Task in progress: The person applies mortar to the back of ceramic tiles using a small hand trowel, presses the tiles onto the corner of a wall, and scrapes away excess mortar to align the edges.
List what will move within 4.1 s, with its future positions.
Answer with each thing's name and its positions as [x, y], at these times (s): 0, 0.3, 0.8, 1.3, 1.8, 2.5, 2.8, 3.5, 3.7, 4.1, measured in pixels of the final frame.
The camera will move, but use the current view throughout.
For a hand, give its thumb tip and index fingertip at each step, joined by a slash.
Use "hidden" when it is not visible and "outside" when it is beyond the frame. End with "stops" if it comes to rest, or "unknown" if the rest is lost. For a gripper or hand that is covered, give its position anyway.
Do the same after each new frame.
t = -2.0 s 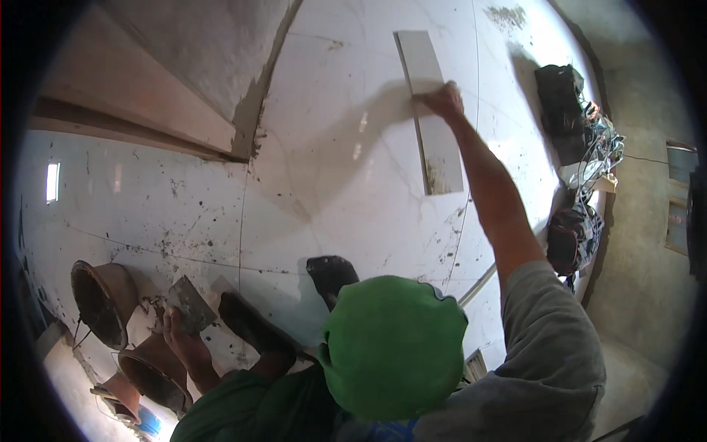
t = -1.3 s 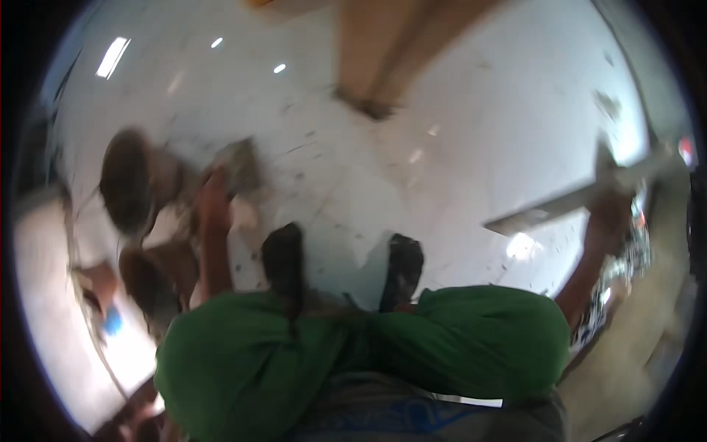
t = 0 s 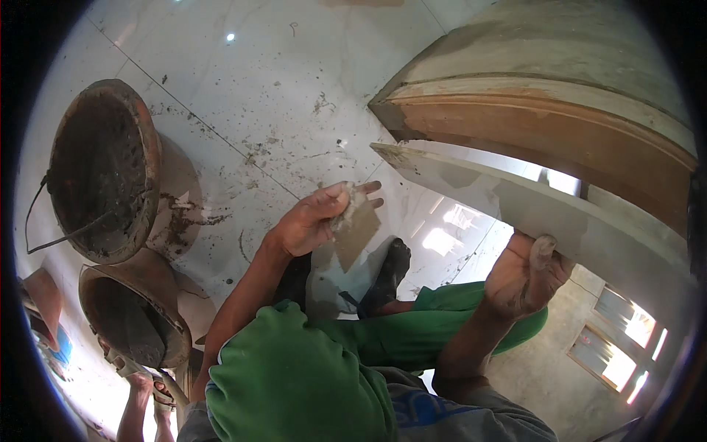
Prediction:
long white ceramic tile: [530, 208] [528, 219] [525, 220] [527, 189] [517, 189] [493, 248] [421, 248] [541, 205] [546, 259] [541, 259]
small flat mortar scraper: [353, 227] [373, 217] [384, 198] [388, 198] [349, 189] [308, 171] stops
left hand: [341, 193]/[369, 185] [359, 189]/[377, 174] [363, 176]/[372, 157] [369, 171]/[372, 150] [339, 168]/[339, 178] [350, 223]/[361, 197] [294, 189]/[343, 178] [559, 239]/[540, 209] [560, 288]/[544, 262] [542, 273]/[550, 247]
right hand: [543, 252]/[569, 214] [531, 268]/[555, 229] [555, 259]/[573, 234] [539, 219]/[565, 193] [535, 218]/[554, 199] [567, 282]/[571, 257] [504, 275]/[505, 257] [442, 267]/[413, 268] [435, 277]/[462, 248] [476, 254]/[473, 229]

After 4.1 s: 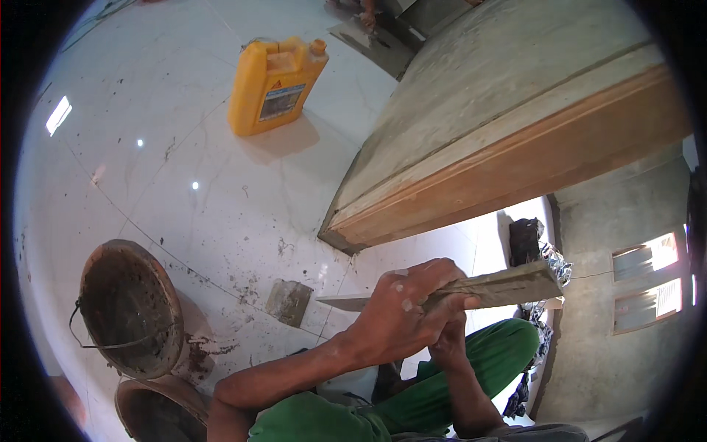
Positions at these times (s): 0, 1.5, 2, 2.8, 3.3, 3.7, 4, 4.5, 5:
long white ceramic tile: [470, 291] [440, 230] [450, 228] [448, 212] [437, 209] [442, 209] [440, 210] [427, 210] [438, 204]
left hand: [460, 300]/[456, 281] [351, 246]/[341, 244] [350, 248]/[339, 244] [355, 256]/[325, 228] [356, 251]/[328, 219] [361, 253]/[336, 221] [354, 249]/[331, 220] [355, 252]/[330, 222] [350, 254]/[321, 225]
right hand: [423, 311]/[418, 296] [411, 243]/[407, 238] [412, 239]/[407, 237] [408, 239]/[415, 254] [408, 231]/[409, 243] [413, 235]/[413, 247] [408, 234]/[408, 244] [405, 237]/[405, 242] [405, 233]/[405, 239]

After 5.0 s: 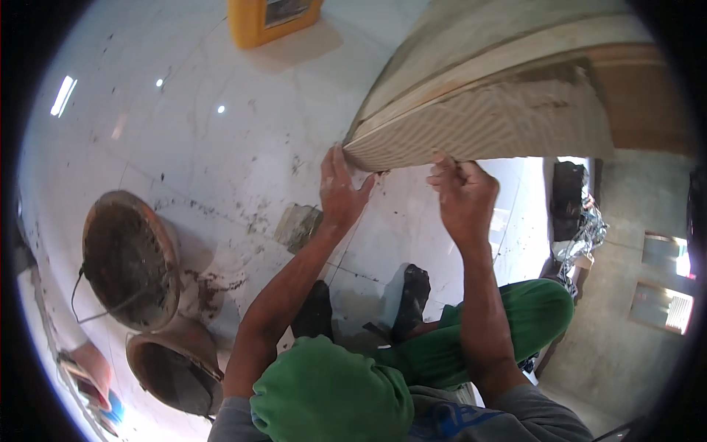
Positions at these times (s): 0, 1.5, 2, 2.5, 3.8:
left hand: [373, 176]/[338, 143] [372, 181]/[332, 150] [397, 172]/[354, 130] [400, 173]/[364, 127] [401, 173]/[366, 130]
right hand: [438, 157]/[437, 164] [441, 158]/[443, 166] [443, 160]/[446, 161] [438, 163]/[438, 162] [412, 174]/[396, 160]

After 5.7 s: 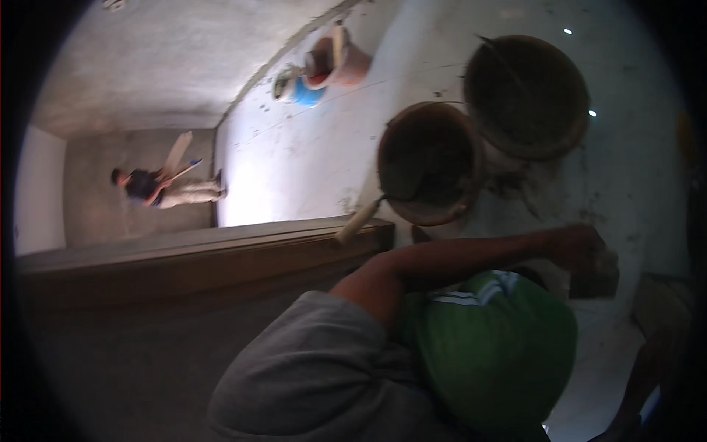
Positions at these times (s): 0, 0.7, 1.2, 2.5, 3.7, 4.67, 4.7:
small flat mortar scraper: [594, 274] [482, 117] hidden [602, 133] [650, 244] stops
left hand: [589, 267]/[590, 261] [465, 98]/[472, 115] [501, 68]/[495, 66] [585, 109]/[596, 113] [647, 246]/[644, 245] [650, 256]/[650, 257] [651, 249]/[649, 251]
right hand: [657, 339]/[666, 327] [653, 317]/[662, 304] [650, 315]/[658, 302] [651, 323]/[661, 305] [641, 375]/[657, 363] stops

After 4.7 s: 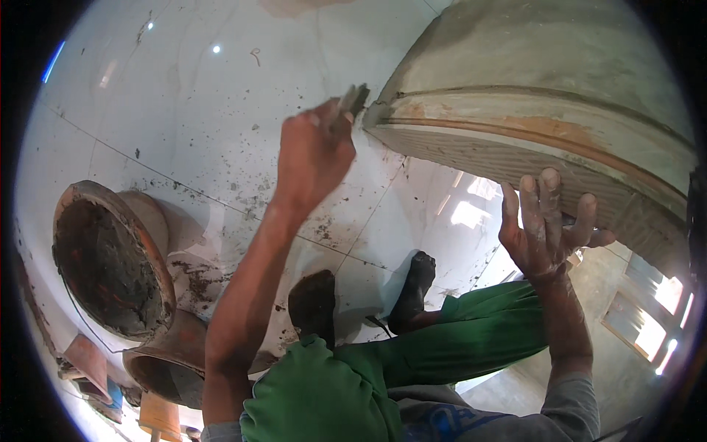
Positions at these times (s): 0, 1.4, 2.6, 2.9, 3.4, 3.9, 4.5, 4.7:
long white ceramic tile: [530, 168] [522, 164] [524, 164] [519, 160] [521, 161] [526, 160] [518, 159] [516, 160]
small flat mortar scraper: [349, 105] [354, 73] [361, 86] [382, 91] [358, 95] [392, 116] [370, 88] [359, 85]
left hand: [352, 117]/[353, 116] [355, 82]/[349, 94] [356, 97]/[356, 106] [370, 100]/[370, 102] [350, 107]/[353, 109] [379, 150]/[382, 118] [360, 105]/[362, 102] [351, 97]/[356, 96]

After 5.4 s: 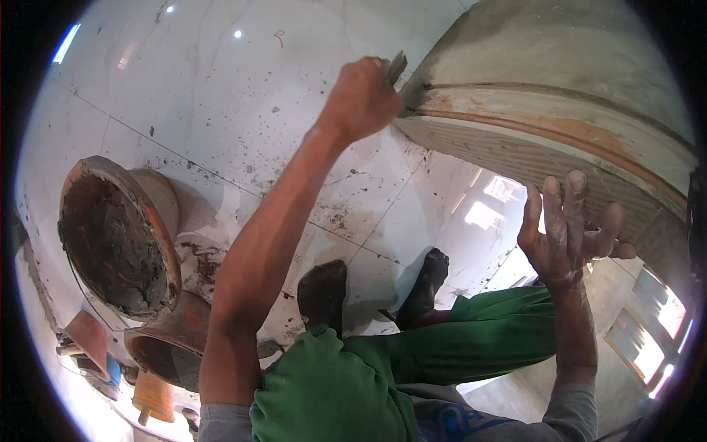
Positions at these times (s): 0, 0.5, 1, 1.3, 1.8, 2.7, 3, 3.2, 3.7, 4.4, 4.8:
long white ceramic tile: [550, 164] [549, 164] [550, 164] [548, 162] [546, 166] [542, 165] [550, 165] [527, 160] [513, 142] [511, 136] [531, 154]
small flat mortar scraper: [394, 70] [416, 108] [371, 107] [403, 81] [376, 87] [389, 71] [417, 80] [303, 112] [107, 291] [110, 284] [112, 279]
left hand: [388, 92]/[388, 90] [404, 134]/[416, 112] [364, 127]/[369, 120] [397, 101]/[396, 92] [366, 101]/[369, 99] [385, 88]/[384, 90] [400, 99]/[401, 93] [292, 111]/[310, 91] [90, 297]/[88, 279] [134, 262]/[132, 256] [79, 287]/[88, 235]
right hand: [534, 190]/[544, 181] [534, 189]/[544, 180] [534, 191]/[543, 181] [530, 190]/[539, 178] [533, 188]/[543, 180] [532, 191]/[544, 183] [541, 193]/[545, 184] [532, 184]/[537, 169] [543, 175]/[545, 160] [533, 170]/[541, 153] [534, 182]/[540, 157]

